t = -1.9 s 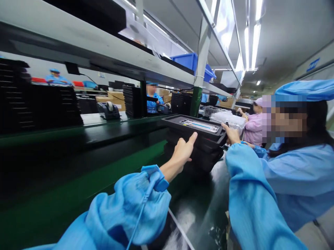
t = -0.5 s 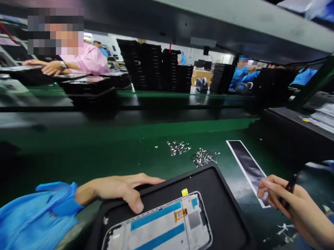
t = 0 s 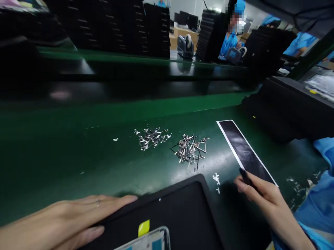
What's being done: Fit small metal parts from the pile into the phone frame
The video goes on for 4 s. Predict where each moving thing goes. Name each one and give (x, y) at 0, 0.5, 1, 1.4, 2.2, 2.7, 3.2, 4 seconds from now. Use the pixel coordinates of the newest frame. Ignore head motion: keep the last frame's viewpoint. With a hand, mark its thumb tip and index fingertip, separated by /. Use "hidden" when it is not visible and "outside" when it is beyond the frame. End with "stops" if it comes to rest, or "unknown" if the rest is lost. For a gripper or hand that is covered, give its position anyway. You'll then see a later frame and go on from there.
black tray with phone frame: (145, 246) (167, 203) stops
black tweezers: (246, 178) (224, 166) (226, 162) (220, 155) (226, 154) (277, 196) (325, 222) (314, 204)
thin dark metal strip: hidden hidden hidden (203, 156) (206, 149) (243, 184) hidden hidden
right hand: (237, 180)/(237, 190) (216, 171)/(220, 176) (223, 162)/(221, 167) (209, 158)/(210, 164) (208, 155)/(209, 160) (249, 196)/(249, 203) (297, 217)/(289, 212) (285, 199)/(281, 197)

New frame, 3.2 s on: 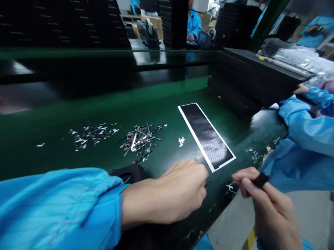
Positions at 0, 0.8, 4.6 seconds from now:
black tweezers: (259, 181) (259, 166) (231, 178)
left hand: (200, 186)/(199, 197) (196, 188)/(215, 169) unknown
right hand: (238, 183)/(231, 180) (236, 168)/(235, 167) (229, 181)/(219, 173)

